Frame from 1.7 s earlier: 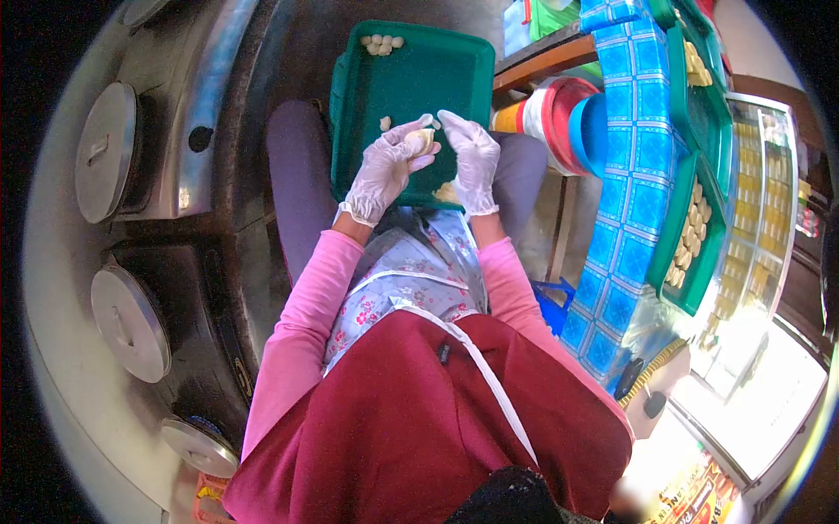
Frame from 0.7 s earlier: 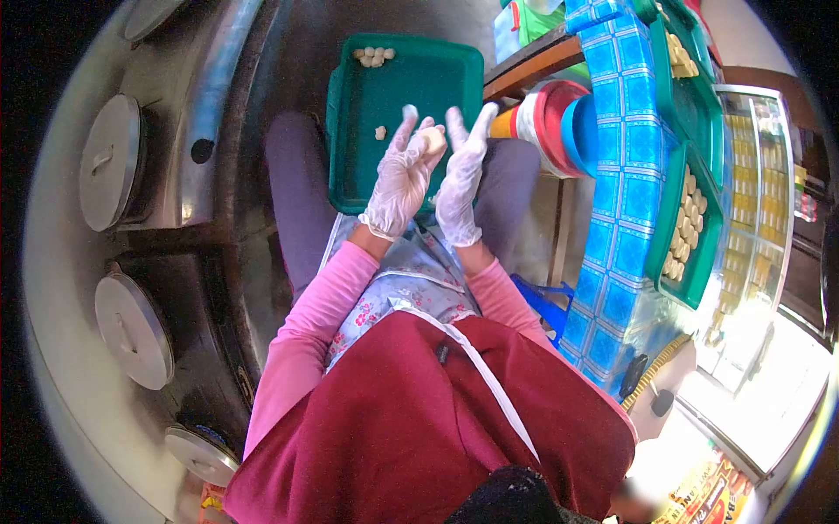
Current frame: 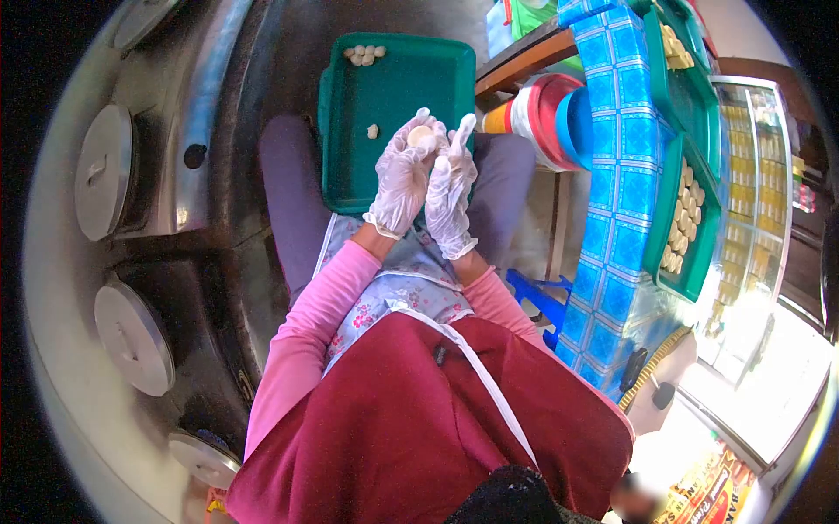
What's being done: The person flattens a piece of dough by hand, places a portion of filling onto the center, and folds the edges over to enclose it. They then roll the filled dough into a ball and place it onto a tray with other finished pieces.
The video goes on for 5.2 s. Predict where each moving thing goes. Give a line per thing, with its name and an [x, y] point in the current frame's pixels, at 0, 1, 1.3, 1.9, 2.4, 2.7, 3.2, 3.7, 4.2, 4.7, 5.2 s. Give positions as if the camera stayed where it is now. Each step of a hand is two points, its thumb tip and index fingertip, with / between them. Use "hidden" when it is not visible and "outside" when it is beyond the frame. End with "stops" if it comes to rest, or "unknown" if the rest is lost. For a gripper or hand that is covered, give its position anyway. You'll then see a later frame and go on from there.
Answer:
round filled dough bun: [421, 136] [428, 139] [433, 139] [514, 178] [698, 253] [673, 260] [674, 261] hidden hidden hidden hidden
pale dough piece (wrapper): [372, 131] [372, 131] [372, 131] [372, 131] [372, 131] [372, 131] [372, 131] [372, 131] [361, 126] [411, 122] hidden
left hand: [426, 139]/[426, 114] [414, 135]/[415, 120] [433, 138]/[433, 121] [524, 174]/[522, 171] [274, 112]/[321, 96] unknown
right hand: [434, 163]/[458, 125] [422, 159]/[442, 116] [443, 152]/[454, 129] [541, 190]/[538, 158] [710, 259]/[707, 250] [698, 253]/[692, 244] [693, 242]/[695, 230] [722, 217]/[722, 209] [369, 130]/[366, 126] [409, 125]/[412, 116] [407, 130]/[415, 98]

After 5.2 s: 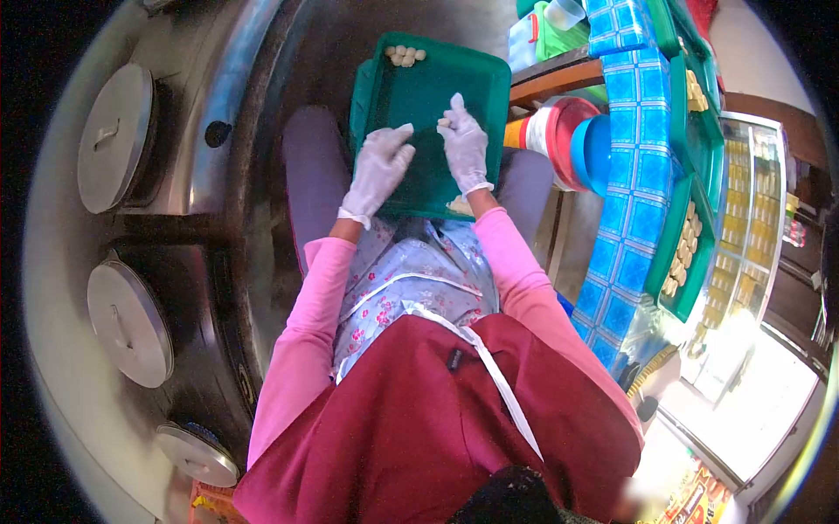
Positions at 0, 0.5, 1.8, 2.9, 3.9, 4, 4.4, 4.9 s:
left hand: [408, 151]/[407, 130] [440, 166]/[445, 128] unknown
right hand: [441, 138]/[452, 108] [465, 92]/[481, 50] [451, 139]/[445, 107] [453, 148]/[436, 120] [450, 167]/[437, 134] [454, 164]/[441, 129] [638, 80]/[631, 74] [719, 88]/[719, 87]

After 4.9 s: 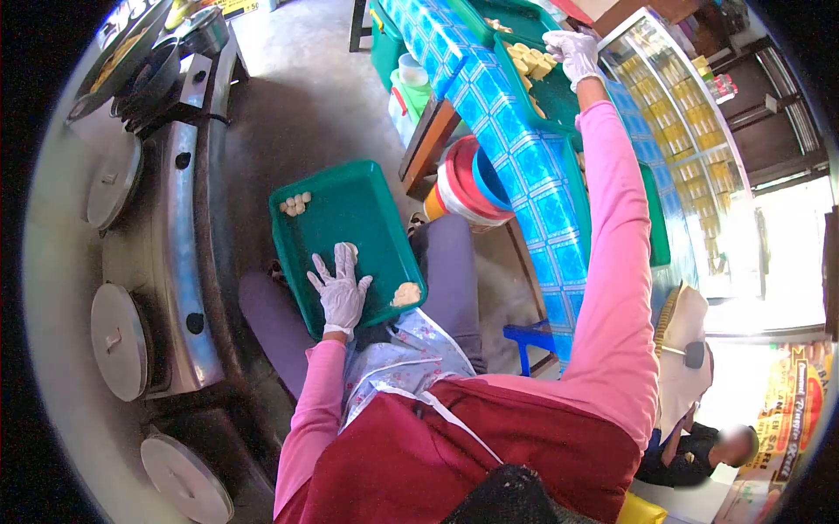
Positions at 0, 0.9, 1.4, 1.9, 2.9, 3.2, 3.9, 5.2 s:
right hand: [547, 35]/[547, 34] [500, 19]/[503, 21] [546, 6]/[539, 5] [342, 197]/[339, 195] [327, 231]/[300, 214] [322, 232]/[294, 217] [362, 252]/[339, 234] [354, 257]/[334, 240]

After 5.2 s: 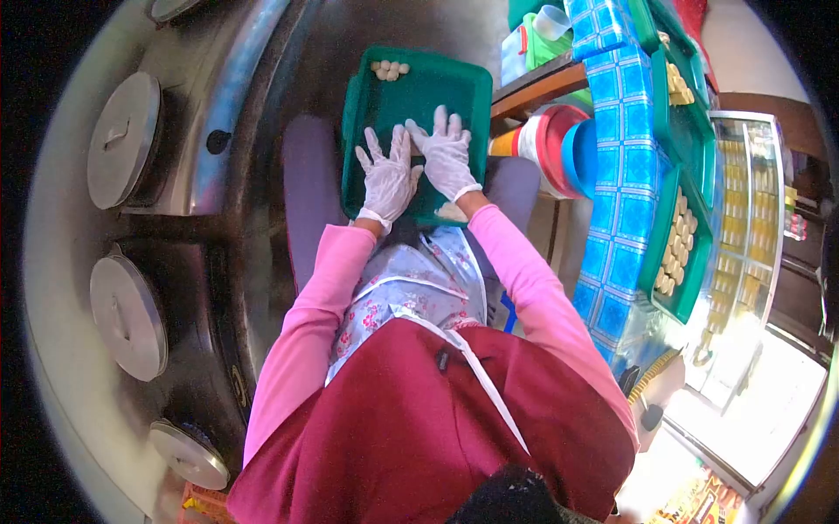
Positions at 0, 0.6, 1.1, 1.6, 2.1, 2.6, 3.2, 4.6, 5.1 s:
yellow filling portion: hidden hidden hidden hidden hidden [681, 108] [686, 100] [417, 138] [416, 134]
left hand: [418, 168]/[405, 132] [426, 161]/[418, 123] [422, 179]/[410, 142] [419, 170]/[410, 136] [427, 185]/[424, 146] [427, 181]/[421, 140] [424, 164]/[418, 126] [404, 142]/[392, 128] [408, 134]/[398, 125]
right hand: [424, 148]/[414, 122] [442, 150]/[428, 122] [442, 165]/[426, 137] [437, 177]/[419, 151] [703, 191]/[702, 167] [681, 107]/[680, 108] [681, 91]/[697, 95] [422, 147]/[427, 119] [414, 138]/[419, 130]

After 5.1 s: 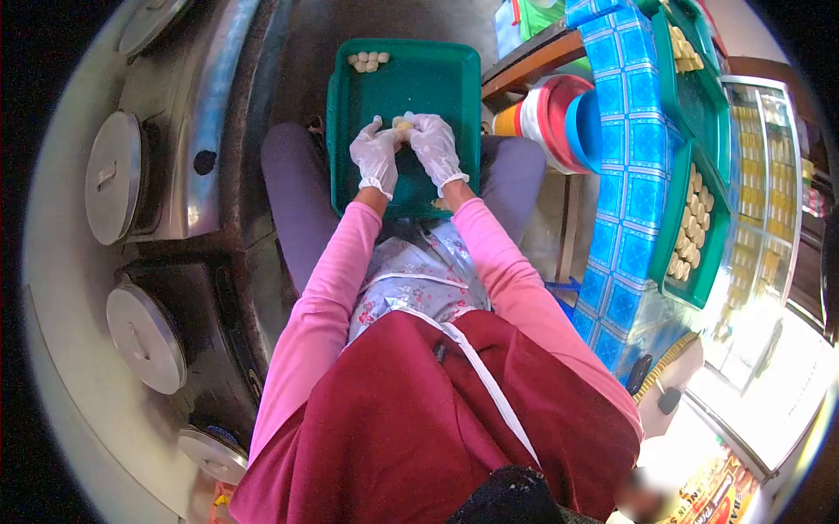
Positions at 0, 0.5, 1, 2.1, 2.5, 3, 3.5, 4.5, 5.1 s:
pale dough piece (wrapper): [402, 128] [400, 128] [408, 134] [440, 143] [442, 151] [440, 163] [443, 149] [437, 150] [444, 157]
yellow filling portion: [402, 124] [400, 124] [408, 130] [444, 138] [449, 147] hidden hidden hidden hidden
left hand: [394, 126]/[384, 116] [394, 143]/[393, 135] [407, 126]/[412, 121] [430, 135]/[441, 128] [444, 146]/[444, 126] [445, 149]/[444, 133] [447, 148]/[448, 131] [440, 140]/[444, 132] [438, 144]/[446, 137]
right hand: [401, 129]/[406, 119] [398, 128]/[403, 124] [420, 124]/[416, 122] [466, 148]/[460, 132] [458, 158]/[456, 144] [458, 167]/[452, 153] [458, 162]/[456, 141] [460, 153]/[449, 126] [463, 157]/[456, 141]

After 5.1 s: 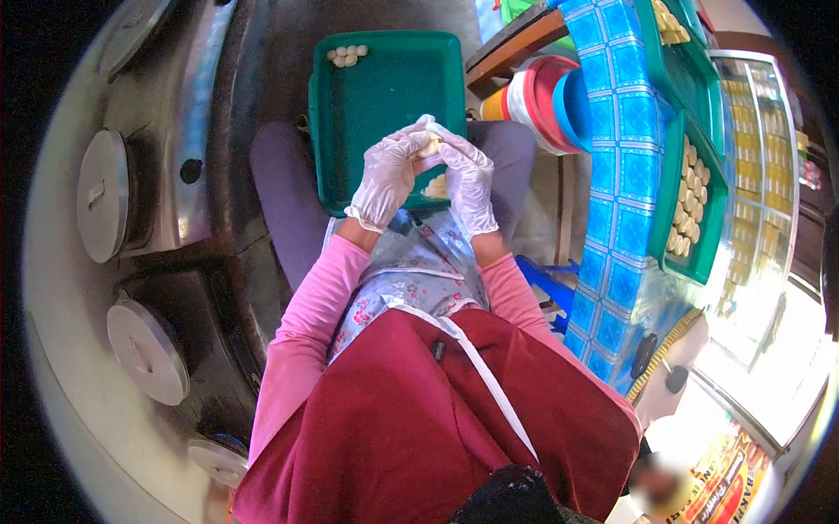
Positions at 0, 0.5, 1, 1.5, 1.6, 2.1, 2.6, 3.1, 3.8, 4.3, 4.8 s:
pale dough piece (wrapper): [429, 144] [433, 153] [438, 156] [432, 148] [428, 147] [433, 138] [444, 138] [450, 142] [466, 150] [717, 252] [692, 253]
left hand: [422, 131]/[429, 124] [424, 139]/[431, 135] [434, 142]/[445, 133] [434, 141]/[436, 129] [428, 138]/[435, 123] [408, 122]/[432, 109] [416, 129]/[438, 114] [425, 126]/[449, 112] [447, 125]/[467, 111] [338, 128]/[374, 122] [336, 135]/[369, 133]
right hand: [448, 143]/[439, 127] [444, 162]/[442, 145] [448, 156]/[448, 134] [449, 145]/[447, 133] [441, 147]/[439, 128] [481, 115]/[479, 75] [431, 149]/[468, 103] [480, 111]/[504, 72] [478, 157]/[474, 142] [722, 259]/[721, 247] [696, 255]/[694, 246]

